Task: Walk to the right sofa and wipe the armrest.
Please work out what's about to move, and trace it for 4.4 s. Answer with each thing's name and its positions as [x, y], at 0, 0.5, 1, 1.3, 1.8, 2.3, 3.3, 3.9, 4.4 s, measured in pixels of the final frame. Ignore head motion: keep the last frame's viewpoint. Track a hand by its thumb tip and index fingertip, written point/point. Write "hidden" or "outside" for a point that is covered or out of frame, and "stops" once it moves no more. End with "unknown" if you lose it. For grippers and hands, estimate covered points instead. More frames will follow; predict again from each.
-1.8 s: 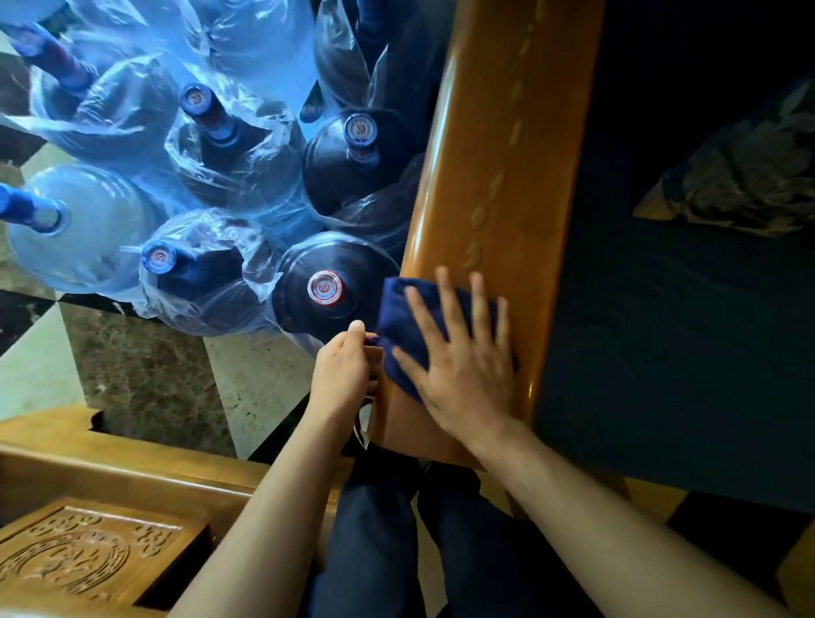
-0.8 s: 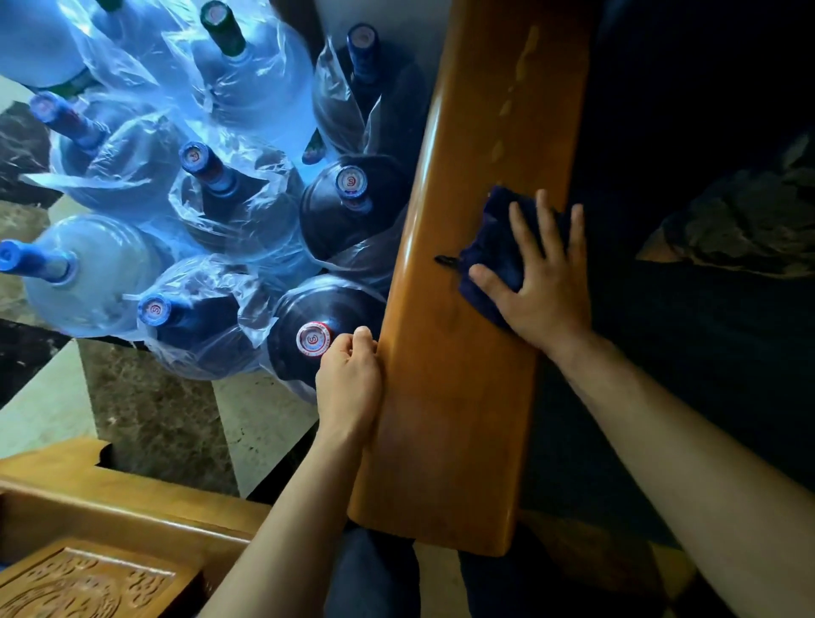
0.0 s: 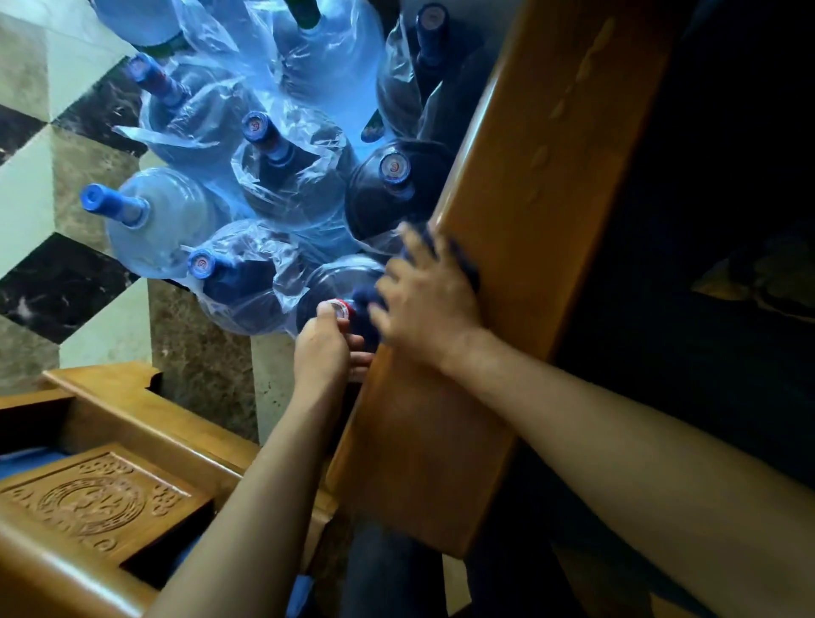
dark blue cloth: [430, 270] [550, 263] [558, 85] [531, 168] [557, 9] outside outside [454, 198] [602, 84]
left hand: [327, 304]/[356, 325] [432, 230]/[436, 228] [445, 194]/[452, 190] [441, 158]/[451, 154] [443, 153]/[455, 173] [427, 167]/[436, 202] [431, 165]/[445, 196] [398, 180]/[423, 203] [455, 206]/[449, 196]
right hand: [378, 321]/[388, 296] [525, 258]/[594, 222] [498, 93]/[539, 41] [504, 195]/[508, 139] [515, 24]/outside outside outside [429, 250]/[426, 238] [558, 127]/[594, 88]

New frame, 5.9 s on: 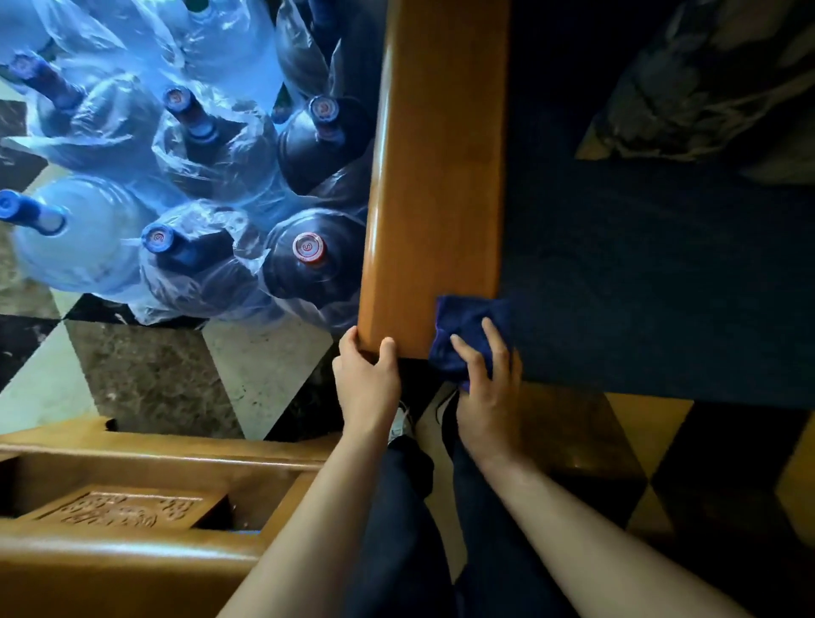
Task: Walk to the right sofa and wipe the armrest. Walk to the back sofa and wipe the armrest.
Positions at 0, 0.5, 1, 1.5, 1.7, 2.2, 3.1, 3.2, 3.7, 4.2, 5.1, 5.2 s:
dark blue cloth: [469, 331] [470, 440] outside outside outside outside outside outside outside outside outside outside
left hand: [386, 339]/[359, 330] [464, 441]/[460, 438] outside outside outside outside outside outside outside outside outside outside
right hand: [467, 381]/[460, 340] [495, 483]/[505, 417] outside outside outside outside outside outside outside outside outside outside

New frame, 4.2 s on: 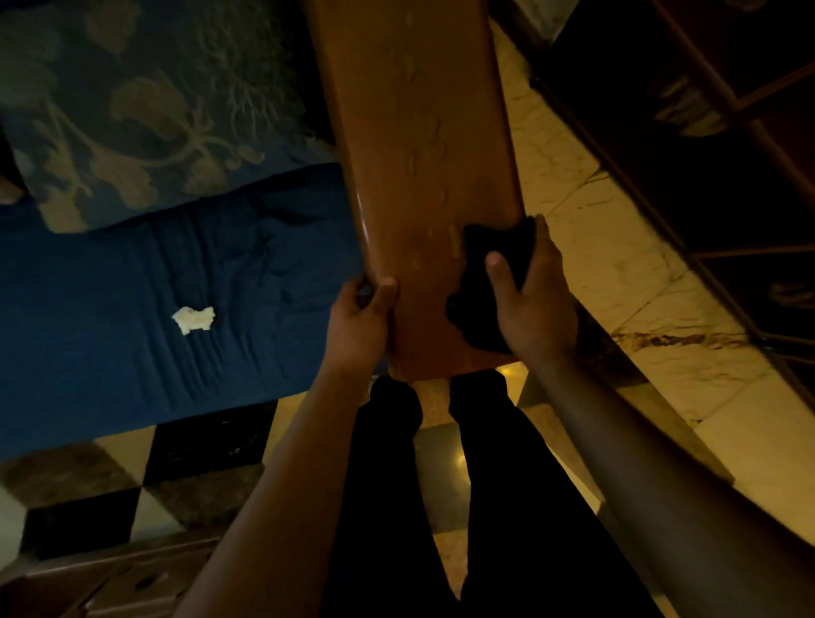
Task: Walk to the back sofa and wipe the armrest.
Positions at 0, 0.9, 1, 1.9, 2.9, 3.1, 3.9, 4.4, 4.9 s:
dark blue cloth: [488, 285] [398, 286] [394, 261] [504, 253] [466, 138] [501, 168] [371, 80] [471, 44] [433, 123]
left hand: [386, 276]/[381, 277] [314, 269]/[351, 286] [313, 260]/[351, 274] [342, 244]/[367, 262] [336, 197]/[366, 221] [339, 196]/[368, 220] [287, 154]/[333, 164] [311, 67]/[341, 98] [289, 73]/[336, 97]
right hand: [491, 253]/[533, 223] [371, 310]/[357, 251] [364, 285]/[351, 225] [499, 217]/[516, 204] [456, 89]/[493, 71] [508, 98]/[484, 144] [320, 123]/[305, 50] outside/[472, 48] [379, 138]/[400, 70]

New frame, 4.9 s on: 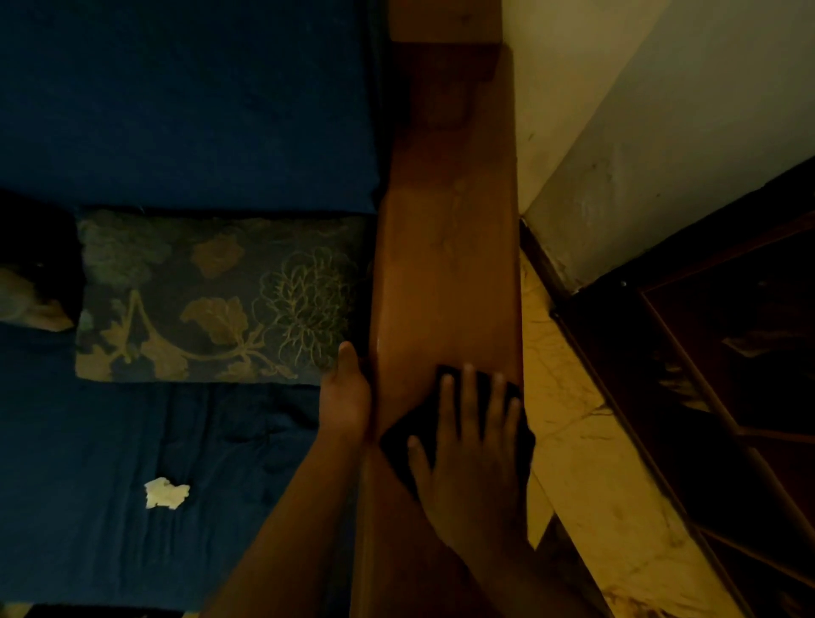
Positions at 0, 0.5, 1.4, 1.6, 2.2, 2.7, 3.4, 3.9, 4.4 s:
dark blue cloth: [456, 433] [427, 248] [472, 282] [445, 212] [501, 187] [500, 395] outside [452, 386] [402, 409]
left hand: [343, 341]/[377, 364] [364, 271]/[375, 276] [386, 266]/[375, 276] [387, 266]/[372, 274] [385, 266]/[368, 275] [380, 266]/[367, 276] outside/[350, 568] [355, 530]/[362, 524] [345, 534]/[363, 538]
right hand: [404, 432]/[438, 373] [370, 261]/[383, 211] [424, 279]/[443, 234] [400, 216]/[411, 173] [498, 151]/[503, 162] [500, 349]/[501, 375] outside [403, 391]/[429, 336] [359, 451]/[362, 410]

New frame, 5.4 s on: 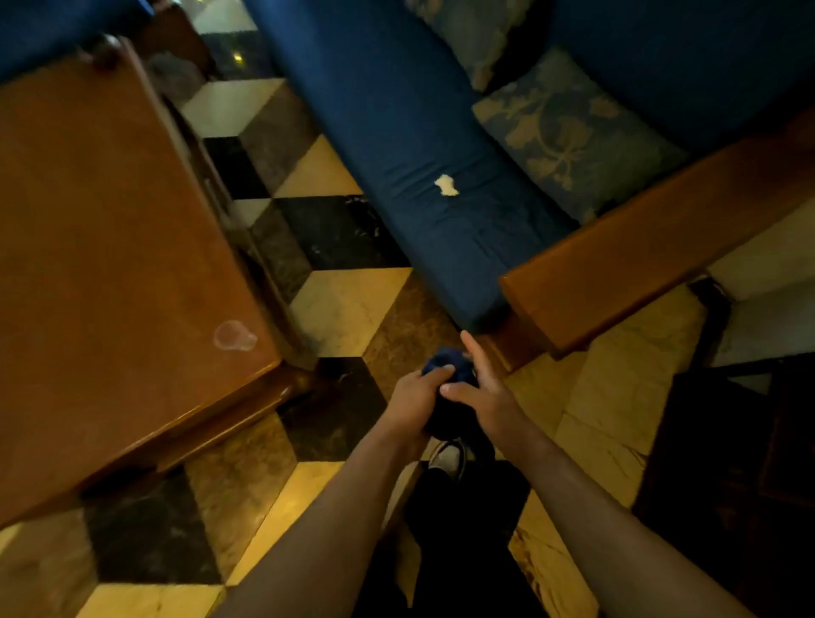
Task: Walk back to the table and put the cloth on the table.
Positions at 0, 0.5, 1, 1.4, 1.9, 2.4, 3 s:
dark blue cloth: [451, 386] outside outside outside outside outside outside
left hand: [445, 372]/[457, 376] outside outside outside outside outside outside
right hand: [437, 385]/[452, 335] outside outside outside outside outside outside

